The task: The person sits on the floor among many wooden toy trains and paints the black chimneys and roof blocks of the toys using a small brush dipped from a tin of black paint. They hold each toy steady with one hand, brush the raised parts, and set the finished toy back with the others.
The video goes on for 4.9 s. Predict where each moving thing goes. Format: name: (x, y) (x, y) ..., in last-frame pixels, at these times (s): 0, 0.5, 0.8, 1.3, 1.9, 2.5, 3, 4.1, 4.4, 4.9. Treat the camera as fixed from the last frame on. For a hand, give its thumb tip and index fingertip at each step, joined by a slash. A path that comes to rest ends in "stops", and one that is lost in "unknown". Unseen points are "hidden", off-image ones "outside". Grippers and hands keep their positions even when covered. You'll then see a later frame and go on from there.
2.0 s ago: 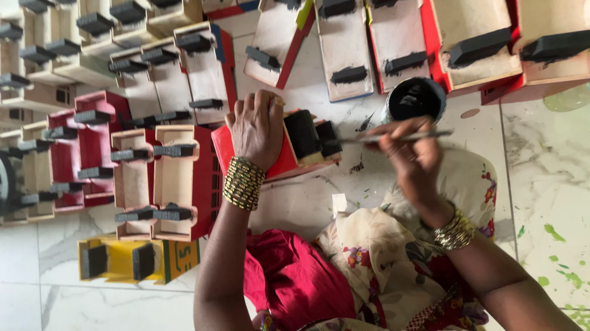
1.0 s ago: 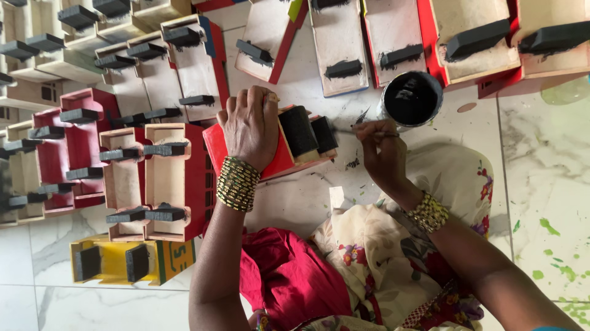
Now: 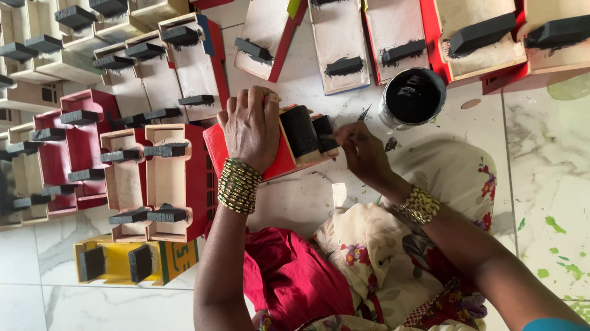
small paintbrush: (350, 137) (357, 143) (364, 139) (361, 123) (370, 134) (386, 120) (369, 147) (360, 119) (371, 122) (342, 119)
left hand: (277, 105)/(276, 98) (275, 102)/(270, 96) (272, 105)/(269, 98) (275, 102)/(270, 96) (265, 108)/(263, 102) (268, 102)/(264, 97) (273, 103)/(272, 97) (268, 105)/(266, 98) (269, 105)/(265, 99) (279, 98)/(276, 92)
right hand: (344, 137)/(344, 137) (354, 144)/(355, 145) (362, 141)/(357, 142) (352, 124)/(352, 124) (365, 134)/(372, 131) (387, 123)/(399, 119) (357, 145)/(364, 145) (356, 122)/(367, 119) (370, 127)/(380, 127) (333, 121)/(341, 120)

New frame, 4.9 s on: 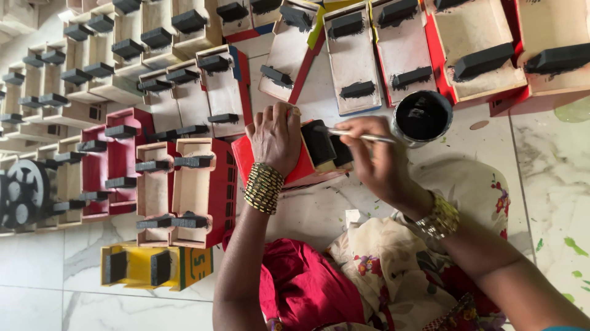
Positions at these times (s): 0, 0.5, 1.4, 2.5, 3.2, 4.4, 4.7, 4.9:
red wooden toy bus with black blocks: (297, 154) (296, 154) (296, 154) (290, 157) (290, 158) (292, 158) (290, 158) (286, 161)
small paintbrush: (356, 134) (339, 136) (366, 165) (394, 128) (369, 147) (382, 136) stops
left hand: (298, 117)/(295, 112) (297, 113)/(290, 111) (296, 113)/(292, 108) (281, 127)/(281, 119) (285, 128)/(283, 120) (288, 125)/(287, 118) (284, 125)/(283, 121) (269, 125)/(270, 124)
right hand: (347, 135)/(354, 135) (335, 136)/(340, 134) (365, 162)/(367, 163) (394, 128)/(402, 127) (365, 147)/(367, 145) (376, 134)/(380, 135) (372, 137)/(379, 137) (381, 138)/(389, 137)

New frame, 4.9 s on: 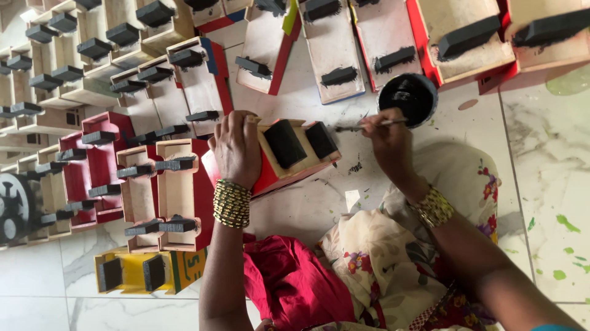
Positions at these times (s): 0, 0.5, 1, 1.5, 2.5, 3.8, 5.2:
red wooden toy bus with black blocks: (272, 156) (273, 153) (282, 148) (284, 146) (284, 148) (285, 141) (286, 139)
small paintbrush: (371, 125) (376, 123) (355, 110) (361, 123) (361, 134) (393, 155) (391, 115)
left hand: (250, 120)/(252, 118) (263, 115)/(254, 114) (274, 105)/(270, 102) (279, 99)/(274, 100) (324, 170)/(253, 92) (331, 173)/(282, 92) (330, 173)/(282, 94)
right hand: (369, 124)/(377, 123) (376, 121)/(386, 118) (353, 112)/(360, 108) (355, 126)/(359, 122) (357, 134)/(360, 135) (380, 158)/(386, 155) (388, 117)/(395, 115)

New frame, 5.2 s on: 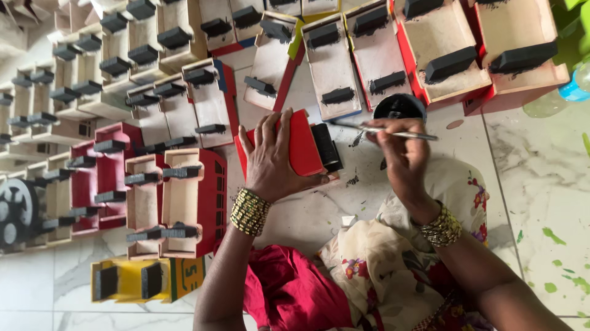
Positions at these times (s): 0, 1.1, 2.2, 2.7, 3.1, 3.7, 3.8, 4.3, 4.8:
red wooden toy bus with black blocks: (288, 151) (278, 156) (278, 163) stops
small paintbrush: (385, 131) (359, 141) (367, 164) (361, 158) (360, 142) (355, 138) (355, 141) (354, 156) (370, 157)
left hand: (328, 184)/(286, 110) (291, 172)/(245, 108) (307, 199)/(262, 127) (308, 196)/(263, 123) (306, 196)/(260, 123) (296, 199)/(252, 128) (297, 199)/(253, 128) (303, 198)/(258, 126) (305, 198)/(259, 125)
right hand: (383, 132)/(389, 131) (357, 140)/(360, 138) (362, 167)/(360, 170) (361, 160)/(360, 162) (358, 143)/(362, 143) (353, 138)/(358, 137) (353, 141)/(359, 142) (350, 156)/(351, 158) (362, 157)/(367, 159)

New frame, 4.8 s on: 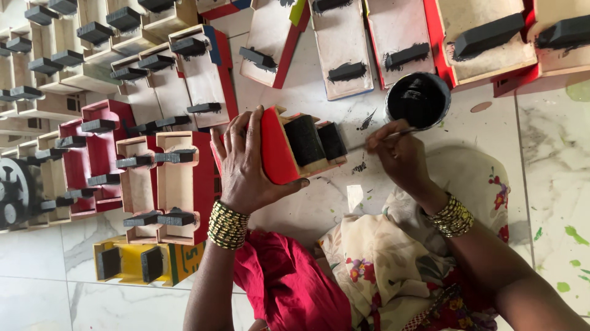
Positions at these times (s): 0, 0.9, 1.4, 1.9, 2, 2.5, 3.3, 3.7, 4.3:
small paintbrush: (380, 140) (351, 129) (367, 144) (373, 136) (387, 125) (405, 148) (361, 133) (381, 145) (355, 151)
left hand: (307, 186)/(256, 107) (312, 181)/(263, 103) (309, 183)/(260, 106) (310, 182)/(258, 104) (310, 182)/(257, 103) (309, 181)/(258, 104) (315, 179)/(265, 100) stops
right hand: (371, 139)/(376, 142) (348, 129)/(345, 129) (366, 146)/(365, 150) (372, 137)/(369, 140) (385, 123)/(392, 121) (392, 148)/(401, 148) (352, 132)/(358, 133) (370, 144)/(376, 144) (344, 152)/(348, 150)

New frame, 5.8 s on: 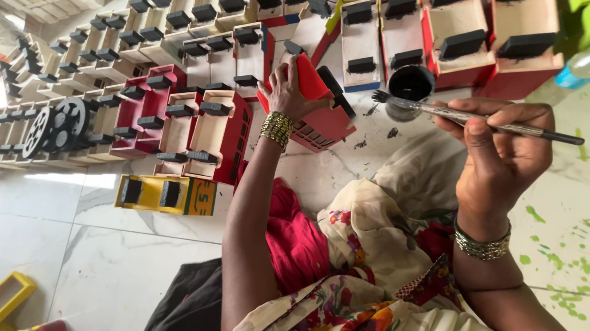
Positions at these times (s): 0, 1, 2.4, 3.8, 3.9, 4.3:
red wooden toy bus with black blocks: (309, 104) (315, 101) (320, 111) (311, 112) (308, 112) (300, 113)
small paintbrush: (475, 118) (461, 144) (412, 70) (387, 99) (381, 93) (381, 120)
left hand: (332, 107)/(293, 54) (343, 98)/(303, 46) (356, 127)/(312, 67) (330, 131)/(321, 73) (329, 110)/(320, 76) (312, 99)/(304, 80)
right hand: (471, 114)/(493, 118) (464, 143)/(489, 146) (452, 74)/(446, 74) (387, 98)/(394, 94) (379, 93)/(385, 91) (375, 119)/(380, 117)

